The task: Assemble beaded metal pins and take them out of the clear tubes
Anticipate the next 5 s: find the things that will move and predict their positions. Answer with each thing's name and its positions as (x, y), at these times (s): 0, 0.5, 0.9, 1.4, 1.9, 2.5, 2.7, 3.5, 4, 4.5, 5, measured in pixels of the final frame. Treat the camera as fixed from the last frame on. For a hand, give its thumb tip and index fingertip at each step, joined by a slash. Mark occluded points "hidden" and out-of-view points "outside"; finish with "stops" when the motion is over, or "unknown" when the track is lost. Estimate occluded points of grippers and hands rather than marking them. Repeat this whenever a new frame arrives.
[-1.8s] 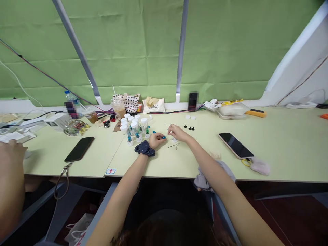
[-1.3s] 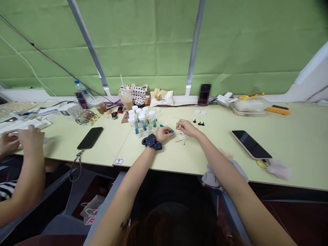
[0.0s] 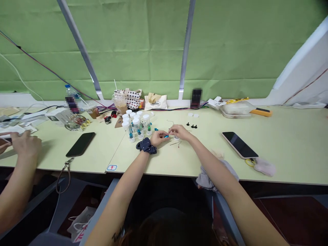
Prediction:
clear tube with white cap: (176, 139) (176, 139) (176, 139) (176, 139) (176, 139) (176, 139) (176, 135) (175, 130) (181, 129) stops
right hand: (171, 133)/(168, 134) (180, 121)/(178, 119) (186, 130)/(186, 130) (183, 126)/(183, 123) (180, 129)/(179, 129) (175, 135)/(175, 133) (173, 137)/(174, 135) (172, 131)/(175, 128) (182, 123)/(183, 124) (185, 121)/(184, 121) (181, 124)/(182, 125)

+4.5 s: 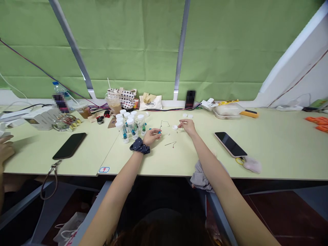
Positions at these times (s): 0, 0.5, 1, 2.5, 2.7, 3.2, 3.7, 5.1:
right hand: (180, 122)/(179, 122) (175, 124)/(177, 126) (179, 135)/(178, 132) (174, 135)/(169, 134) (174, 134)/(169, 134) (174, 133)/(169, 134) (174, 134)/(169, 134) (175, 136)/(170, 136)

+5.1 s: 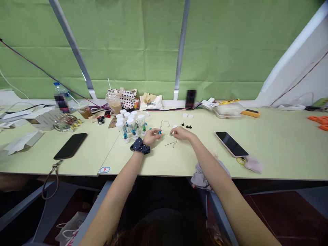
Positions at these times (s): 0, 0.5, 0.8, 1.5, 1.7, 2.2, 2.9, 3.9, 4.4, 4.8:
right hand: (176, 136)/(171, 136) (176, 136)/(170, 136) (175, 135)/(170, 136) (175, 134)/(171, 135) (172, 130)/(167, 130) (166, 132)/(162, 132) (165, 134)/(163, 134) (164, 131)/(164, 134) stops

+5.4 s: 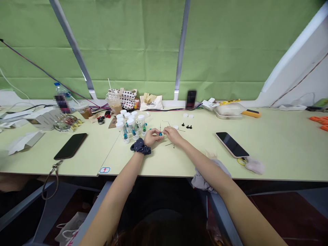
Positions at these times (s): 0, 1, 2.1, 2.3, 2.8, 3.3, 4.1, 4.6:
small black stopper: (191, 127) (191, 127) (191, 127) (191, 127) (191, 127) (189, 124) (167, 131) (163, 132)
right hand: (164, 131)/(164, 135) (164, 132)/(164, 134) (165, 132)/(165, 134) (164, 132)/(164, 135) (174, 131)/(174, 131) (185, 123)/(186, 122) (165, 133)/(168, 132) (162, 135)/(164, 134)

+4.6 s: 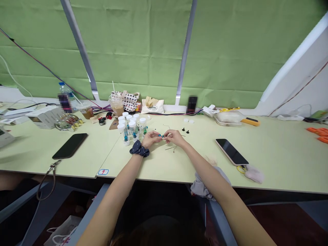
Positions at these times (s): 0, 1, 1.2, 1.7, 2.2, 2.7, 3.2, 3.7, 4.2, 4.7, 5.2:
right hand: (163, 139)/(165, 138) (164, 137)/(167, 135) (164, 138)/(167, 135) (164, 133)/(165, 137) (164, 133)/(166, 137) (164, 135)/(166, 135) (165, 138)/(162, 135) (165, 135)/(163, 136) (166, 133)/(166, 132) stops

